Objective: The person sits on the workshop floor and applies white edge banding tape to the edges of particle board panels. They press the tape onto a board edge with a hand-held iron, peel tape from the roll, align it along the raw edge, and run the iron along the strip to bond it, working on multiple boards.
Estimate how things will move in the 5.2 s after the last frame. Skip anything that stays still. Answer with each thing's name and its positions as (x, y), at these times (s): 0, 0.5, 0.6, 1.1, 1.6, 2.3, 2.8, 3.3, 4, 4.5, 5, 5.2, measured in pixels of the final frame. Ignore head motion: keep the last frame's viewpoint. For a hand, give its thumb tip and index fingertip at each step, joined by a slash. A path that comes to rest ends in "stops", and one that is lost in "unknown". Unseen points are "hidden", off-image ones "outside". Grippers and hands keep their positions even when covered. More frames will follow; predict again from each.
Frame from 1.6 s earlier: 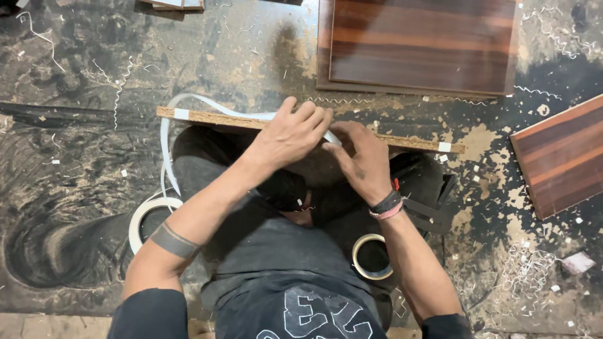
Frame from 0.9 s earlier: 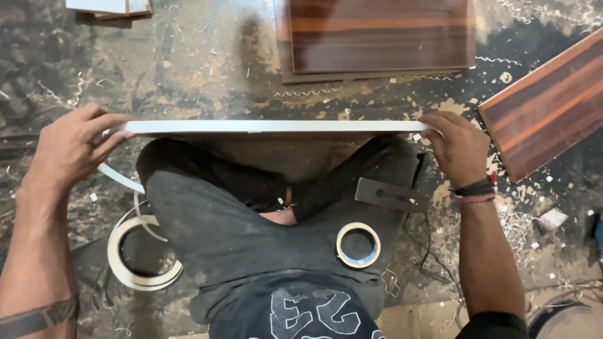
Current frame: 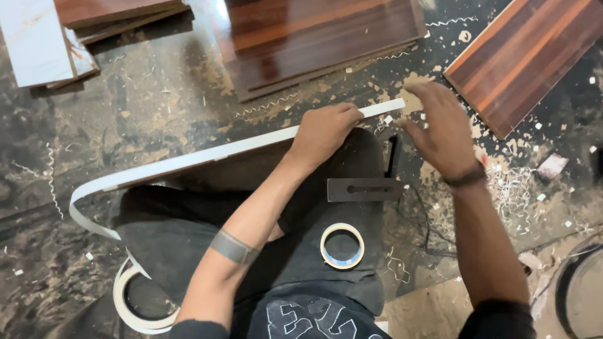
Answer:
wood-grain particle board panel: (243, 160) (245, 159) (248, 159) (246, 158) (245, 156) (242, 159) (245, 160) (273, 157) (263, 155) (263, 154) (252, 159) (253, 158)
white edge banding strip: (240, 146) (244, 146) (243, 146) (242, 145) (240, 142) (233, 145) (235, 147) (227, 147) (254, 136) (254, 137) (234, 141) (236, 141)
metal iron with black handle: (391, 155) (391, 155) (391, 155) (389, 155) (458, 129) (385, 103) (420, 96) (358, 106) (375, 99) (380, 103) (260, 134) (260, 134)
left hand: (357, 123)/(361, 118) (357, 121)/(355, 117) (355, 121)/(355, 117) (356, 120)/(355, 117) (358, 116)/(356, 114) (344, 119)/(338, 116) (318, 132)/(312, 130) (295, 136)/(289, 132) (267, 139)/(256, 130) (266, 139)/(256, 128) (232, 147)/(219, 141) (232, 147)/(219, 138)
right hand: (403, 127)/(411, 100) outside outside/(421, 325) (391, 134)/(383, 139) (473, 106)/(466, 103) (378, 65)/(396, 65) (423, 55)/(440, 51) (352, 72)/(374, 64) (379, 62)/(398, 51) (384, 61)/(399, 52) (248, 103)/(268, 85) (248, 102)/(268, 85)

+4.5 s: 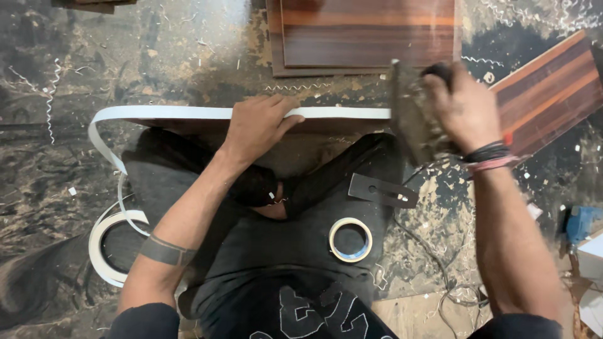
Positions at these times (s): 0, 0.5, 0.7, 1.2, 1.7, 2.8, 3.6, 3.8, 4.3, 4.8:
wood-grain particle board panel: (294, 132) (282, 133) (283, 133) (284, 132) (283, 129) (284, 135) (308, 135) (311, 135) (309, 136) (300, 136)
white edge banding strip: (290, 113) (269, 111) (271, 111) (274, 113) (272, 114) (280, 122) (278, 117) (280, 118) (274, 119) (275, 119)
metal iron with black handle: (420, 113) (312, 109) (312, 109) (323, 108) (462, 119) (395, 170) (408, 166) stops
left hand: (301, 118)/(294, 105) (266, 117)/(254, 107) (266, 116)/(255, 104) (261, 118)/(255, 101) (256, 120)/(248, 106) (242, 125)/(232, 116) (315, 125)/(314, 110) (316, 125)/(315, 110) (313, 127)/(311, 111) (310, 128)/(307, 111)
right hand: (433, 76)/(445, 72) (301, 77)/(324, 65) (300, 76)/(324, 65) (316, 81)/(337, 68) (484, 88)/(493, 91) (390, 175)/(412, 168) (395, 141)/(410, 119) (381, 120)/(386, 109) (397, 123)/(400, 112) (411, 122)/(409, 111)

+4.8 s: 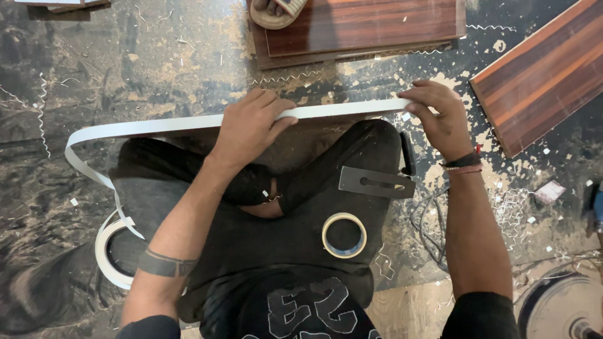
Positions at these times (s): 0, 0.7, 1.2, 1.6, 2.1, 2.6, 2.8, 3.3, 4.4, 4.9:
wood-grain particle board panel: (287, 132) (278, 134) (272, 135) (260, 137) (264, 132) (261, 137) (260, 137) (250, 143) (265, 129) (259, 130)
left hand: (295, 122)/(291, 105) (274, 125)/(266, 112) (265, 125)/(258, 112) (251, 123)/(243, 113) (254, 123)/(244, 108) (250, 129)/(238, 117) (250, 130)/(240, 114) (241, 126)/(233, 114) stops
right hand: (406, 106)/(404, 94) (376, 64)/(369, 56) (362, 86)/(363, 53) (266, 119)/(254, 74) (412, 73)/(406, 64) (247, 75)/(256, 74) (382, 58)/(377, 72) (224, 93)/(224, 67) (419, 93)/(420, 96) (446, 89)/(459, 83)

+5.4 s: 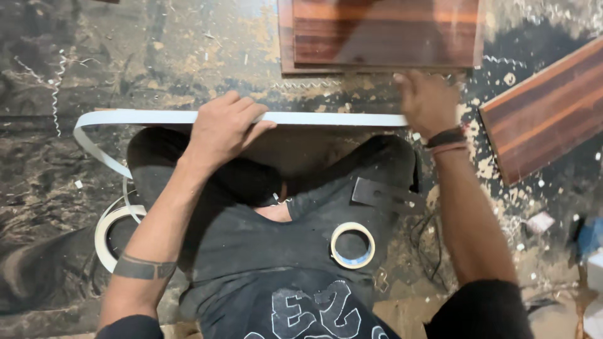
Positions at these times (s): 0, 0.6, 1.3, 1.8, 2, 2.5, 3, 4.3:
wood-grain particle board panel: (281, 137) (277, 139) (284, 134) (386, 129) (392, 129) (389, 129) (386, 129) (400, 128)
white edge banding strip: (273, 118) (272, 121) (276, 114) (384, 117) (391, 119) (387, 120) (385, 120) (397, 117)
metal iron with black handle: (416, 171) (416, 171) (416, 171) (416, 171) (416, 171) (417, 176) (531, 187) (488, 123)
left hand: (271, 127)/(261, 115) (268, 129)/(256, 116) (237, 122)/(238, 106) (306, 126)/(305, 112) (309, 125)/(309, 110) (301, 126)/(295, 116) (304, 124)/(298, 114) (310, 121)/(302, 109)
right hand: (393, 76)/(396, 74) (402, 89)/(400, 86) (303, 125)/(308, 97) (511, 135)/(511, 134) (459, 152)/(450, 162) (407, 160)/(408, 164) (560, 161)/(549, 162) (522, 83)/(526, 79)

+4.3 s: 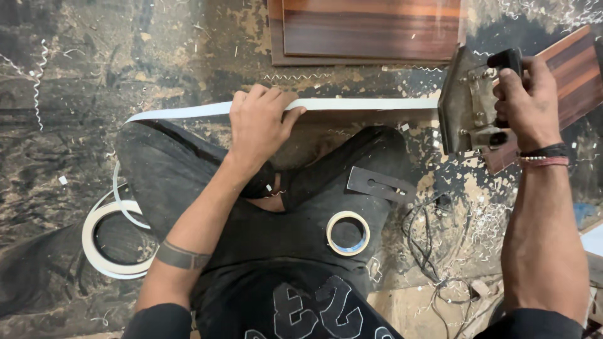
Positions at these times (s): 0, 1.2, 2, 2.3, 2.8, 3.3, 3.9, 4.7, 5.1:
wood-grain particle board panel: (391, 115) (377, 115) (393, 117) (398, 114) (402, 115) (404, 114) (394, 116) (389, 118) (400, 115)
white edge banding strip: (388, 104) (375, 104) (390, 105) (394, 102) (400, 104) (401, 102) (391, 104) (388, 108) (401, 107)
metal iron with black handle: (476, 104) (440, 98) (299, 98) (284, 98) (287, 103) (292, 100) (292, 100) (460, 110) (443, 186)
left hand: (303, 110)/(295, 98) (270, 112)/(264, 99) (265, 105)/(264, 97) (274, 99)/(269, 101) (284, 99)/(279, 103) (276, 98)/(272, 99) (236, 128)/(230, 114) (271, 116)/(271, 101) (286, 123)/(284, 99)
right hand: (505, 70)/(508, 68) (469, 71)/(477, 63) (314, 60)/(320, 53) (308, 57)/(314, 51) (312, 61)/(322, 57) (311, 59)/(321, 52) (307, 61)/(317, 52) (490, 87)/(491, 90) (451, 166)/(462, 165)

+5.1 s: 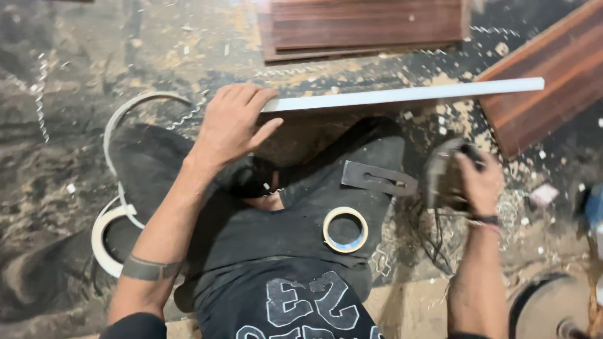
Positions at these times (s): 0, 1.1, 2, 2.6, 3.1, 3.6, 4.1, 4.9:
wood-grain particle board panel: (394, 104) (412, 100) (400, 102) (395, 104) (393, 106) (391, 106) (395, 105) (334, 118)
white edge banding strip: (394, 95) (411, 93) (397, 93) (392, 98) (391, 97) (390, 101) (395, 101) (335, 111)
metal iron with black handle: (452, 175) hidden (404, 157) stops
left hand: (276, 120)/(272, 95) (265, 113)/(257, 97) (330, 114)/(325, 78) (304, 73)/(286, 72) (381, 119)/(386, 61) (286, 122)/(275, 91) (295, 126)/(274, 69) (220, 132)/(199, 109)
right hand: (459, 154)/(472, 151) (358, 65)/(353, 31) (411, 72)/(410, 57) (395, 76)/(391, 58) (400, 78)/(393, 63) (286, 75)/(300, 84) (437, 58)/(438, 51) (479, 71)/(482, 54)

